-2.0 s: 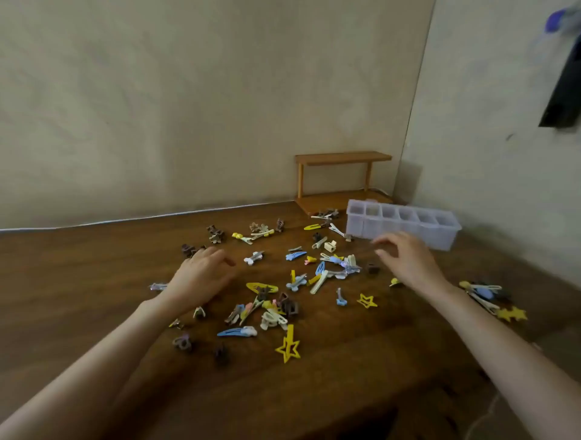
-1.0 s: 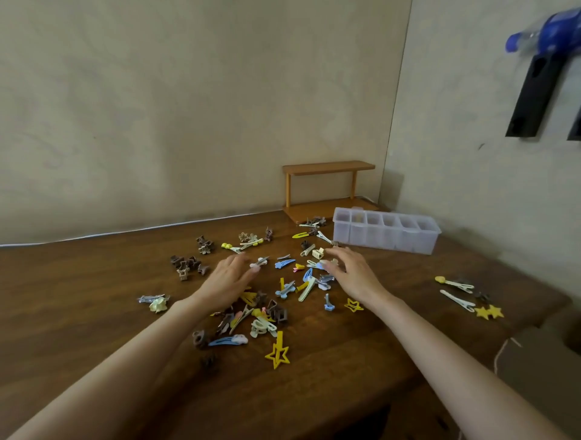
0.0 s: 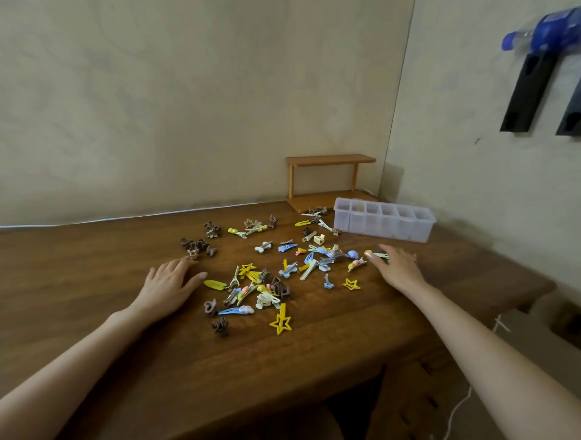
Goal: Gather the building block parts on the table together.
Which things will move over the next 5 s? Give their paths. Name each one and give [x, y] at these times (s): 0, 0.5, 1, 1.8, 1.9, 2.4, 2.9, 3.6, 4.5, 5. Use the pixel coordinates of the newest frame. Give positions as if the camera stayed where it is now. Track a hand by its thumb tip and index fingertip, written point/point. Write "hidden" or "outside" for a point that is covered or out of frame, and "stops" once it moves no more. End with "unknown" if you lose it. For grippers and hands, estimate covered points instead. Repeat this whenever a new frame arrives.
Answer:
pile of colorful hair clips: [279, 276] [262, 281] [258, 284] [277, 276] [278, 275] [279, 276] stops
left hand: [205, 274]/[196, 261] [220, 275]/[210, 259] [235, 341]/[231, 263] [227, 259]/[219, 248] [246, 263]/[239, 249] [210, 235]/[194, 224] [240, 242]/[242, 234] [245, 236]/[242, 231] [236, 228]/[231, 218] [234, 230]/[224, 220]
right hand: [368, 254]/[378, 247] [272, 253]/[281, 245] [268, 337]/[270, 260] [314, 243]/[325, 228] [307, 243]/[314, 229] [322, 235]/[327, 224] [316, 232]/[316, 217] [300, 225]/[301, 215] [280, 223]/[282, 222] [282, 250]/[272, 248]

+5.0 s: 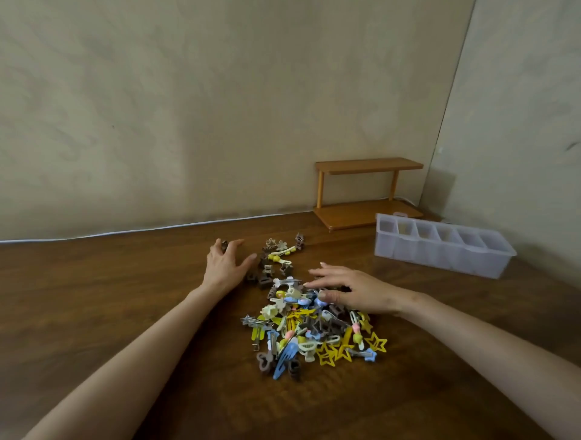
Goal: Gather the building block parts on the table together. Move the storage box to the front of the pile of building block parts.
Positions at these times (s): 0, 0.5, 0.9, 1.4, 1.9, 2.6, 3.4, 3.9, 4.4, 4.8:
translucent compartment storage box: [443, 246] [443, 246] [443, 246] [443, 246] [443, 246] [429, 251] [336, 257] [329, 259] [334, 263] [334, 263]
pile of colorful hair clips: [310, 325] [312, 323] [317, 327] [314, 327] [326, 349] stops
slim cream hair clip: hidden hidden hidden hidden hidden [397, 313] [397, 313] [397, 313] [396, 314] [409, 268]
left hand: [255, 255]/[242, 240] [290, 267]/[297, 263] [304, 298]/[318, 289] [287, 274]/[288, 264] [314, 302]/[322, 294] [290, 264]/[301, 265] [281, 279]/[284, 249] [275, 279]/[279, 253] [276, 275]/[277, 262] [272, 272]/[274, 263]
right hand: [317, 294]/[301, 282] [322, 268]/[318, 253] [288, 242]/[291, 233] [308, 260]/[301, 265] [336, 298]/[316, 289] [416, 258]/[402, 238] [385, 249]/[389, 229] [386, 250]/[386, 233] [404, 319]/[396, 305] [419, 276]/[419, 274]

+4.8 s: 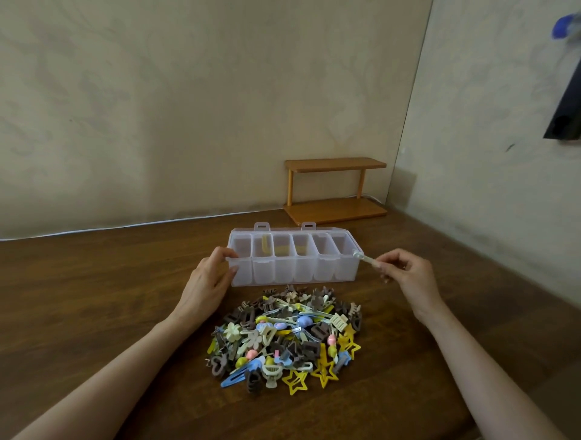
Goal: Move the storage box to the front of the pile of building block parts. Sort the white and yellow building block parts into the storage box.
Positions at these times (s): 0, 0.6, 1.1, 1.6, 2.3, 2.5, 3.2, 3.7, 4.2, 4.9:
small white hair clip: hidden hidden hidden [322, 320] [353, 240] hidden hidden hidden hidden hidden
white clip with yellow beads: hidden hidden hidden hidden hidden hidden [286, 278] [324, 245] hidden hidden
white clip with yellow decoration: hidden hidden hidden hidden hidden hidden [294, 303] [294, 303] [295, 304] [304, 274]
left hand: [235, 266]/[238, 257] [236, 267]/[238, 257] [237, 268]/[238, 257] [237, 270]/[239, 256] [264, 291]/[276, 288] [263, 301]/[274, 295] [277, 284]/[280, 269] [288, 268]/[289, 256] [284, 292]/[291, 285] [285, 276]/[286, 276]
right hand: [375, 266]/[374, 264] [350, 239]/[358, 241] [319, 314]/[329, 309] [325, 305]/[329, 305] [365, 240]/[363, 238] [345, 246]/[347, 242] [308, 279]/[308, 267] [334, 258]/[336, 254] [350, 243]/[357, 237] [330, 264]/[328, 261]

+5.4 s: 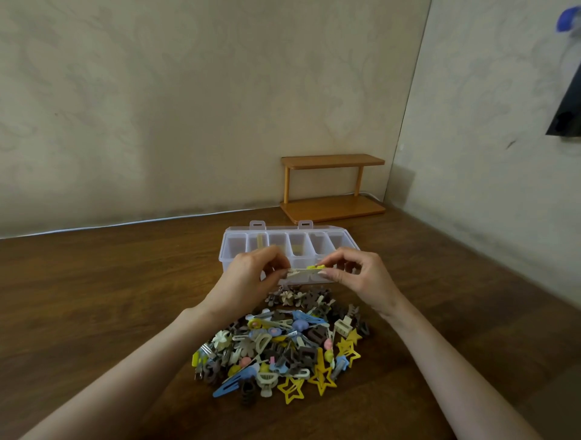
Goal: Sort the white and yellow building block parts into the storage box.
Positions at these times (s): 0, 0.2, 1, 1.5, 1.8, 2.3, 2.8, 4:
white clip with yellow decoration: [306, 269] [345, 234] hidden hidden hidden hidden hidden hidden
long white hair clip: hidden hidden hidden [319, 302] [313, 296] [347, 238] hidden hidden
white clip with yellow tip: [269, 322] [269, 322] [269, 322] [269, 322] [269, 322] [274, 323] [289, 283] [298, 274]
left hand: [285, 271]/[289, 266] [279, 271]/[282, 265] [273, 316]/[281, 303] [284, 311]/[280, 304] [276, 301]/[272, 296] [267, 323]/[269, 316] [280, 288]/[280, 289] [282, 266]/[295, 270]
right hand: [320, 274]/[319, 269] [356, 244]/[357, 242] [338, 258]/[338, 257] [323, 297]/[317, 292] [328, 290]/[328, 291] [363, 246]/[361, 244] [361, 245]/[358, 243] [316, 269]/[312, 265]

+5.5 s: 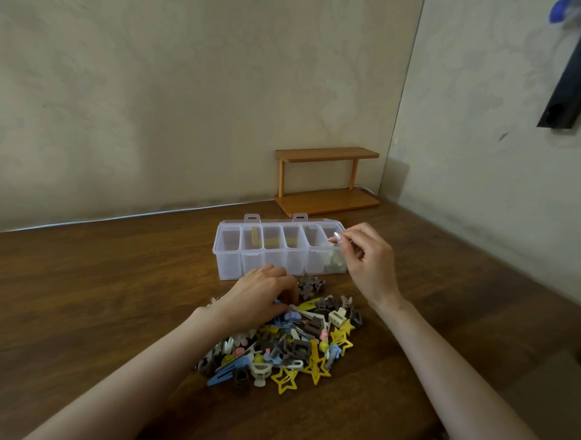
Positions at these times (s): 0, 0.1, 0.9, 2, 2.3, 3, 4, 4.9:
thin white hair clip: [310, 315] [310, 315] [302, 264] hidden hidden hidden hidden hidden
blue snap hair clip: hidden hidden hidden hidden hidden [283, 319] [290, 284] [298, 304]
left hand: [296, 303]/[301, 293] [297, 304]/[303, 294] [286, 264]/[286, 264] [283, 269]/[288, 266] [299, 300]/[303, 297] [280, 321]/[288, 310] [281, 285]/[289, 278] [239, 359]/[248, 343]
right hand: [340, 236]/[333, 239] [339, 236]/[332, 238] [315, 263]/[313, 262] [357, 234]/[351, 230] [352, 236]/[344, 233] [306, 264]/[297, 265] [302, 284]/[302, 282] [301, 283]/[300, 286]

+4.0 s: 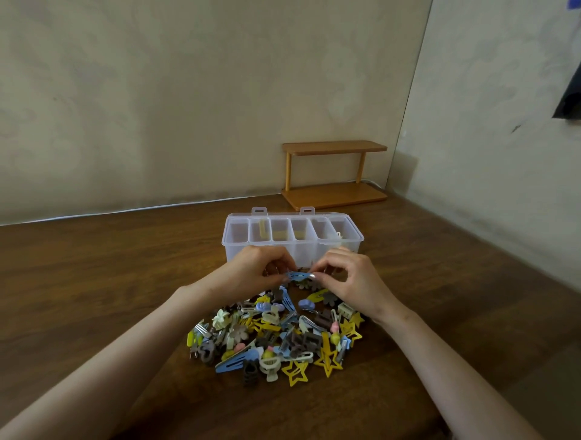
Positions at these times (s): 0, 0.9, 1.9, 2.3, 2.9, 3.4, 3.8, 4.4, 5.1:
blue snap hair clip: [299, 276] [307, 296] stops
white clip with pink and yellow beads: [234, 351] [238, 342] [299, 280] [354, 224] hidden hidden hidden hidden hidden
pale cream hair clip: hidden hidden hidden hidden hidden hidden hidden [291, 272] [353, 215]
left hand: [290, 277]/[298, 269] [249, 348]/[258, 332] [291, 283]/[290, 271] [248, 294]/[251, 286] [245, 348]/[248, 305] [239, 327]/[245, 314] [236, 318]/[241, 313] [273, 261]/[277, 262] [254, 243]/[258, 240]
right hand: [310, 276]/[310, 273] [310, 275]/[309, 277] [305, 277]/[305, 275] [371, 229]/[369, 228] [341, 229]/[338, 229] [319, 255]/[314, 256] [310, 262]/[308, 266] [303, 269]/[297, 266] [369, 222]/[365, 224]

